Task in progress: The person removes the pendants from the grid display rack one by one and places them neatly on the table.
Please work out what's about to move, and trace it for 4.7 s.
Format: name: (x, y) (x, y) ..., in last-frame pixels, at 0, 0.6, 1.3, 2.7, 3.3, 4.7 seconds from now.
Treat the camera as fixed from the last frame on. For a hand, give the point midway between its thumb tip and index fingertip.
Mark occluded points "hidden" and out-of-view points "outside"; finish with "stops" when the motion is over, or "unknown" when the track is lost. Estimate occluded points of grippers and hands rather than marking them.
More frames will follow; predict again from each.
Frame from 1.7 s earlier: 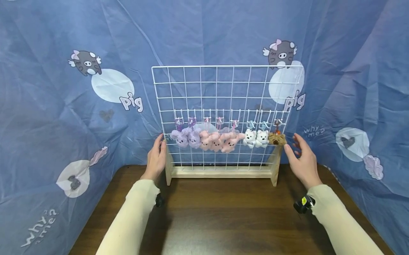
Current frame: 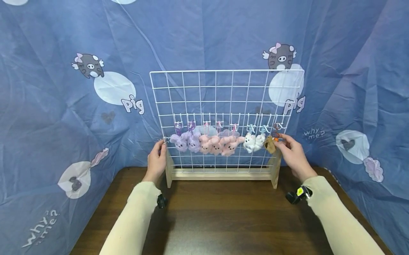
brown plush pendant: (271, 145) (271, 145) (276, 150) (268, 186) (265, 203) (265, 210)
right hand: (271, 137) (268, 137) (272, 134) (258, 167) (254, 186) (255, 195)

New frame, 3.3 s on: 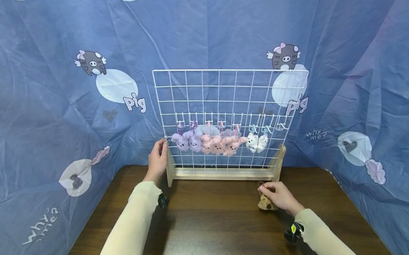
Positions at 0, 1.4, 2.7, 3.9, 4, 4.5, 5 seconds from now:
right hand: (255, 186) (256, 196) (264, 140) stops

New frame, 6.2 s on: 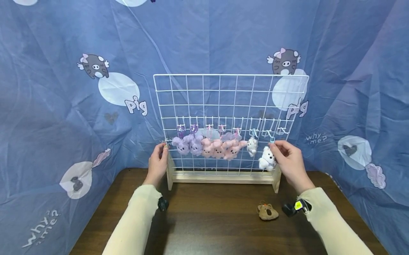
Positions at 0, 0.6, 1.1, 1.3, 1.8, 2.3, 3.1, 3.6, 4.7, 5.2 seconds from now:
white plush bear pendant: (267, 159) (256, 169) (247, 179) (244, 184) (241, 199) (240, 207) stops
right hand: (265, 144) (253, 155) (244, 164) (241, 169) (236, 183) (235, 192) (235, 194) (242, 175) (249, 142) (248, 140)

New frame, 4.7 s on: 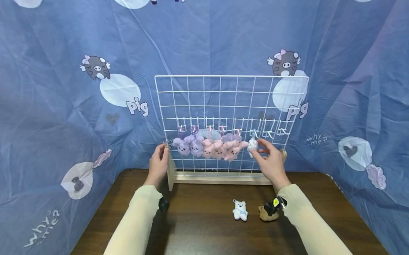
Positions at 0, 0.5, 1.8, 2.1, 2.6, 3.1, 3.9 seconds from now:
white plush bear pendant: (252, 147) (253, 147) (252, 156) (254, 158) (254, 159) (248, 164) (230, 179)
right hand: (250, 143) (249, 141) (250, 142) (251, 142) (251, 143) (245, 147) (228, 164)

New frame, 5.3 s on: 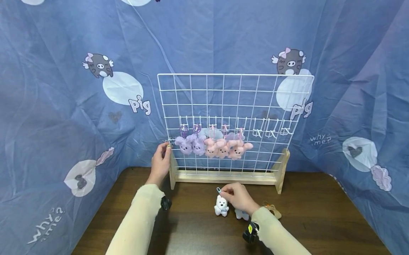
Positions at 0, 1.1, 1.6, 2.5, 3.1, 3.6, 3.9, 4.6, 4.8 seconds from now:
pink plush bunny pendant: (236, 149) (236, 149) (236, 149) (236, 149) (235, 151) (237, 155) (236, 156) (238, 164) (239, 165)
right hand: (218, 190) (218, 191) (227, 172) (239, 146) (239, 142) (239, 140) (236, 144) stops

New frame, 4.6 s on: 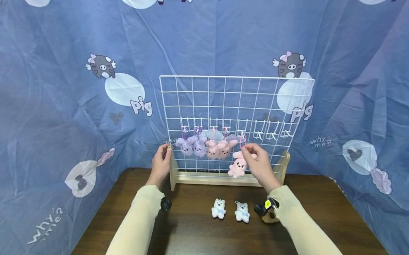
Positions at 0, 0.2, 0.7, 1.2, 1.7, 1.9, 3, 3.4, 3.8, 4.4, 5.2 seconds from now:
pink plush bunny pendant: (238, 166) (239, 167) (234, 169) (223, 176) (210, 183) (208, 187) (199, 206) stops
right hand: (238, 148) (237, 148) (233, 150) (222, 156) (211, 167) (209, 171) (200, 192) (199, 192) (199, 191) (203, 187) (222, 163)

